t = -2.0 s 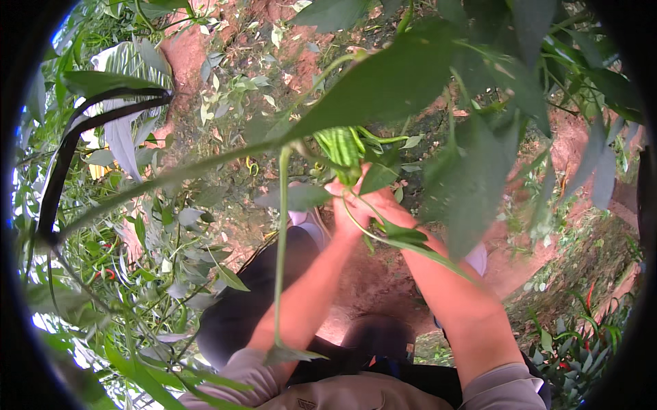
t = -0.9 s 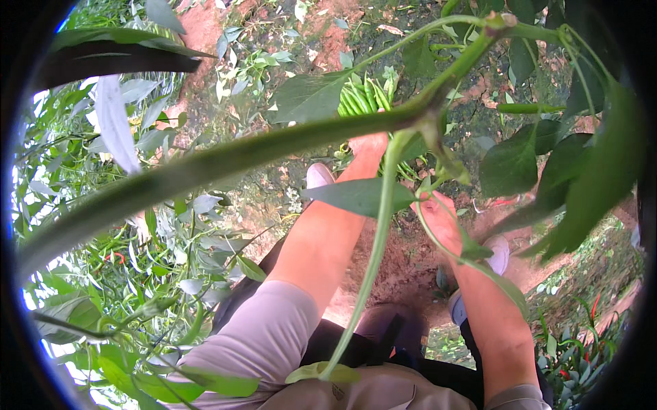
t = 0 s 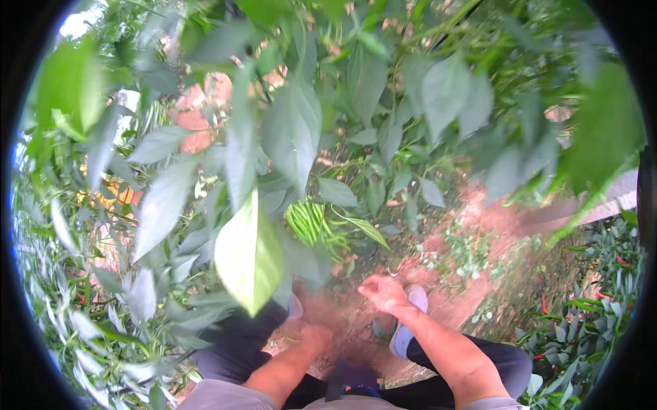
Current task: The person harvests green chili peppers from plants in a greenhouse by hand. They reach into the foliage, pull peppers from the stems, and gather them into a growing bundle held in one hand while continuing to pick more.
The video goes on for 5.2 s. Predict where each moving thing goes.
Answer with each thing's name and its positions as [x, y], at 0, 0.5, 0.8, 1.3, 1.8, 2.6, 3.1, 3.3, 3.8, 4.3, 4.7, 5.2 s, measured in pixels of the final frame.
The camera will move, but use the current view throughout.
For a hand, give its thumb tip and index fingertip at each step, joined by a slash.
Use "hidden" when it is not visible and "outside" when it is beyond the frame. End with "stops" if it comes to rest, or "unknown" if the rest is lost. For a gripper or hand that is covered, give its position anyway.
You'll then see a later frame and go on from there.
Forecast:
long green chili pepper: hidden hidden hidden outside hidden [388, 237] [380, 236] [380, 236] [417, 270] [363, 301] [336, 301] [314, 284]
long green chili pepper: hidden hidden hidden hidden hidden hidden [466, 166] [470, 168] [456, 285] [403, 266] [350, 263] [323, 220]
left hand: [324, 342]/[320, 339] [355, 318]/[350, 291] [357, 302]/[355, 274] [364, 289]/[363, 266] [378, 287]/[378, 261] [392, 263]/[400, 253] [387, 248]/[391, 243] [385, 251]/[388, 245] [410, 300]/[412, 260] [365, 313]/[358, 311] [349, 304]/[349, 307] [317, 289]/[323, 290]
right hand: [360, 290]/[364, 287] [403, 186]/[395, 176] outside outside unknown

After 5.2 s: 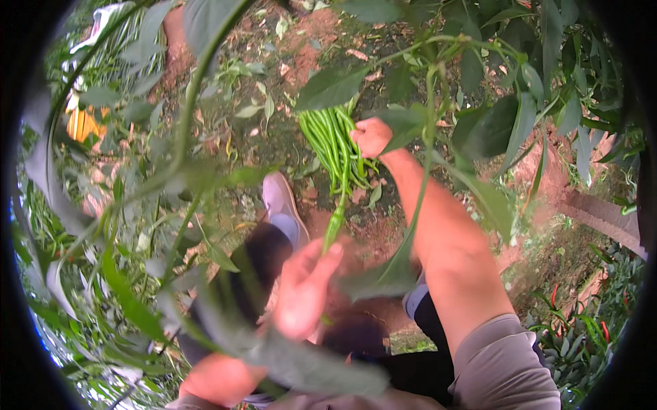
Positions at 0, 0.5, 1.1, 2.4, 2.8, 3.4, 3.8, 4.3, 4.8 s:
long green chili pepper: [332, 236] [313, 226] [280, 212] hidden hidden hidden hidden hidden hidden
long green chili pepper: hidden hidden hidden hidden [574, 165] [583, 246] [586, 241] [584, 248] [579, 235]
long green chili pepper: hidden hidden hidden hidden [595, 137] [583, 129] [592, 168] [589, 214] [597, 220]
left hand: [336, 246]/[344, 245] [314, 228]/[328, 228] [268, 196]/[285, 187] [469, 265]/[459, 245] [505, 235]/[491, 206] [564, 227]/[560, 223] [553, 256]/[549, 241] [536, 247]/[541, 230] [533, 249]/[543, 233]
right hand: [349, 131]/[352, 137] [342, 142]/[349, 133] [298, 246]/[304, 229] [590, 127]/[593, 116] [626, 145]/[608, 121] [634, 252]/[614, 206] unknown

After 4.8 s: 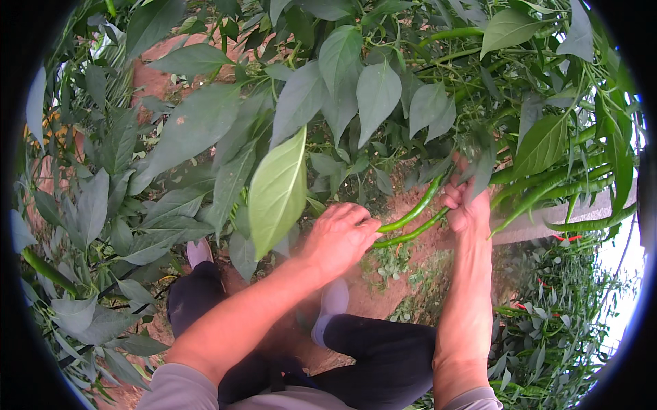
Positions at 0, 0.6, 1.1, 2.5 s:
long green chili pepper: [418, 232] [426, 238] [388, 222] [374, 215]
left hand: [373, 237]/[375, 226] [387, 258]/[386, 251] [393, 250]/[387, 252] [366, 242]/[357, 239]
right hand: [469, 162]/[454, 154] [478, 158]/[465, 148] [408, 167]/[395, 164] [500, 120]/[488, 108]

